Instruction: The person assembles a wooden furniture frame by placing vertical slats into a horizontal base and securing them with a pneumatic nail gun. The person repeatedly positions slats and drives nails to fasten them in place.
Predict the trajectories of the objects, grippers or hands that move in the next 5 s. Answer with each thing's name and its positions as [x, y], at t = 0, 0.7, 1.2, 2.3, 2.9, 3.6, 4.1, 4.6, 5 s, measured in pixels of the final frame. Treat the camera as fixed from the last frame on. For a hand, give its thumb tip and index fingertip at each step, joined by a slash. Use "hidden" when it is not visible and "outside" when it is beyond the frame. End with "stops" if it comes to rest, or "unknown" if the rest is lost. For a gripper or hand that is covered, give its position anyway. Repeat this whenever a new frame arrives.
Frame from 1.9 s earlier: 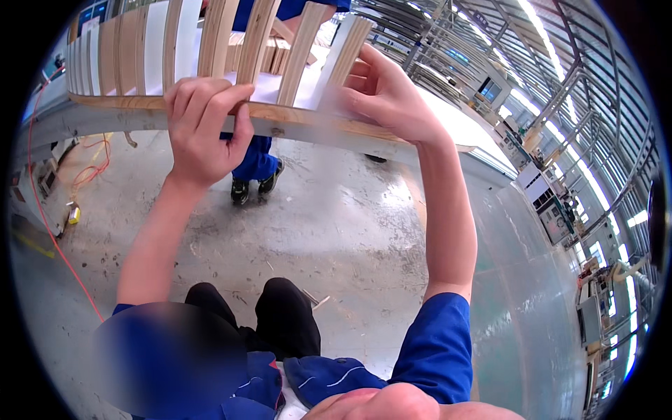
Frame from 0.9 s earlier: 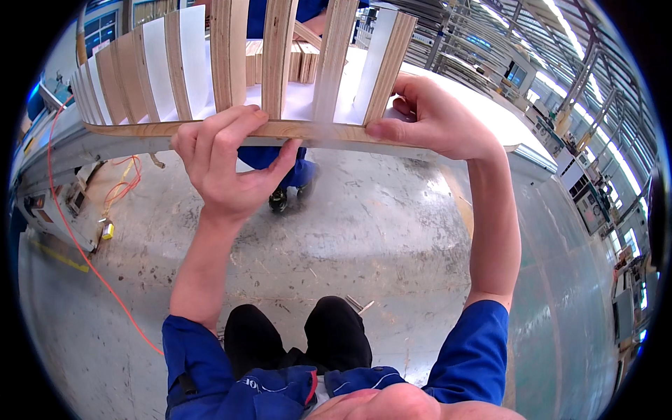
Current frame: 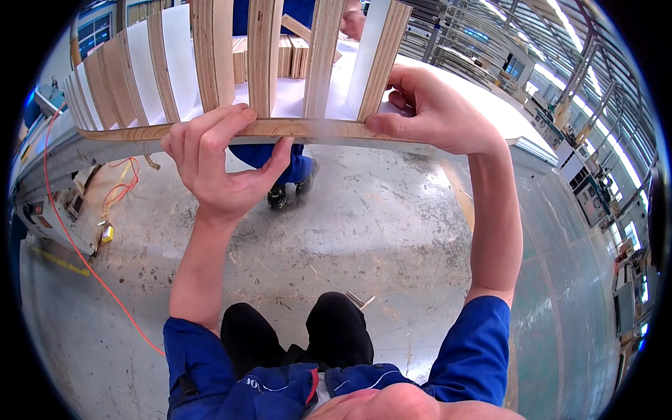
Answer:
white-faced plywood slat: [379, 59] [377, 59] [378, 59] [380, 59] [377, 59] [378, 63] [365, 67] [415, 63] [405, 61]
right hand: [369, 124]/[367, 101] [366, 126]/[369, 107] [368, 125]/[371, 108] [423, 28]/outside [380, 6]/outside [380, 13]/outside [382, 34]/[374, 13] [438, 10]/[438, 12] [426, 13]/outside

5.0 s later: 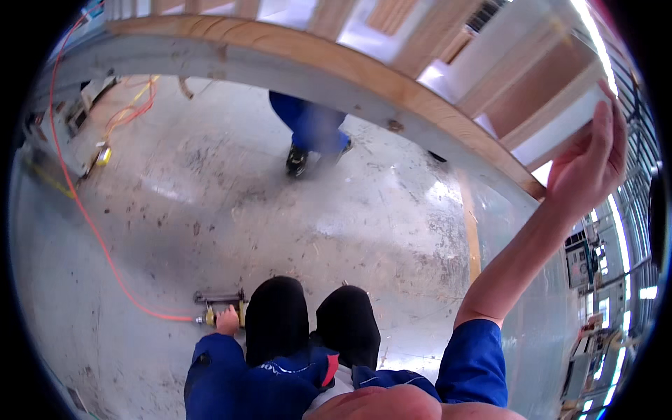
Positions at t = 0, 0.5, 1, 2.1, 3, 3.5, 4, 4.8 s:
white-faced plywood slat: [562, 128] [581, 135] [596, 158] [562, 197] [567, 186] [566, 184] [569, 181] [580, 151]
yellow-green pneumatic nail gun: [224, 309] [233, 277] [363, 251] [483, 276] [490, 282] [489, 285] [489, 293] [425, 284]
left hand: [234, 321]/[230, 306] [242, 274]/[232, 272] [332, 223]/[344, 216] [422, 212]/[455, 220] [431, 222]/[461, 230] [426, 227]/[455, 238] [427, 234]/[463, 244] [358, 232]/[389, 228]
right hand: [605, 112]/[602, 90] [588, 101]/[593, 77] [593, 96]/[600, 76] [617, 123]/[611, 91] [611, 111]/[612, 86] [609, 107]/[610, 82] [607, 103]/[606, 80] [596, 93]/[592, 64]

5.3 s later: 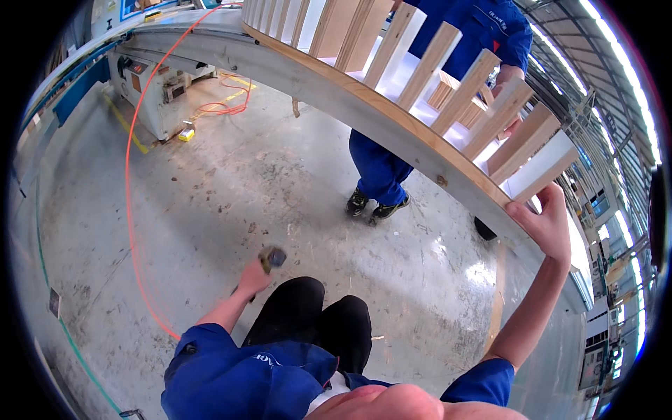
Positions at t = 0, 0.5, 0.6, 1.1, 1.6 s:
yellow-green pneumatic nail gun: [267, 265] [250, 310] [252, 310] [248, 306] [221, 304]
left hand: [268, 275]/[261, 263] [259, 322]/[253, 311] [263, 324]/[253, 313] [268, 319]/[266, 315] [236, 307]/[234, 306]
right hand: [509, 208]/[514, 182] [527, 215]/[545, 188] [528, 217]/[547, 191] [510, 205]/[526, 202] [503, 195]/[516, 196]

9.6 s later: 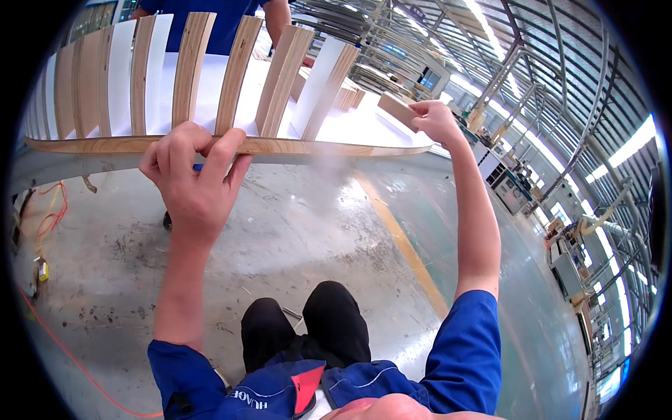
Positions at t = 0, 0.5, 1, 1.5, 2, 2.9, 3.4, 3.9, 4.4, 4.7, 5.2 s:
brown plywood slat: [400, 111] [386, 74] [349, 78] [354, 98] [356, 89] [372, 104] [349, 93] [348, 95] stops
left hand: [241, 160]/[242, 138] [233, 160]/[232, 133] [235, 161]/[234, 134] [237, 162]/[236, 136] [239, 160]/[235, 136] [236, 161]/[230, 136] [230, 159]/[230, 132] [237, 160]/[233, 136] [235, 159]/[230, 135] [224, 158]/[225, 136] [238, 158]/[230, 136]
right hand: [415, 121]/[411, 109] [380, 100]/[377, 85] [343, 102]/[342, 92] [349, 130]/[342, 114] [334, 116]/[330, 97] [353, 131]/[346, 105] [329, 129]/[325, 98] [338, 149]/[324, 120] [337, 145]/[329, 134] stops

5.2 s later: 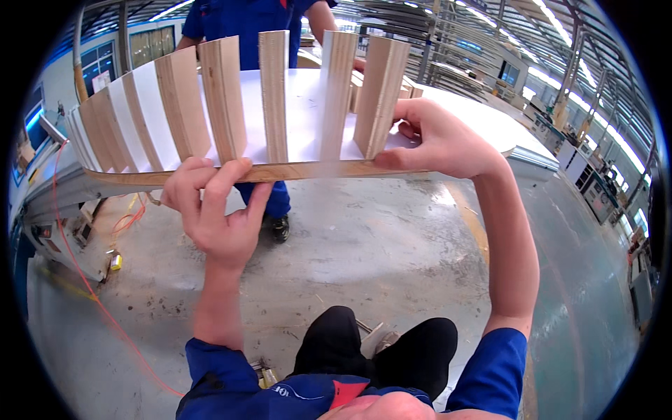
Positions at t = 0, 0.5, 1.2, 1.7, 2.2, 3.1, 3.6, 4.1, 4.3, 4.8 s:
left hand: [267, 182]/[242, 164] [261, 185]/[247, 167] [250, 179]/[238, 162] [262, 182]/[240, 165] [252, 180]/[237, 164] [255, 179]/[238, 163] [263, 179]/[241, 161] [337, 183]/[354, 165] [330, 178]/[349, 163] [329, 174]/[350, 159]
right hand: [378, 164]/[372, 143] [379, 162]/[377, 141] [376, 159]/[372, 141] [379, 160]/[371, 139] [378, 160]/[371, 141] [401, 51]/[396, 18] [382, 61]/[382, 35] [380, 63]/[384, 28] stops

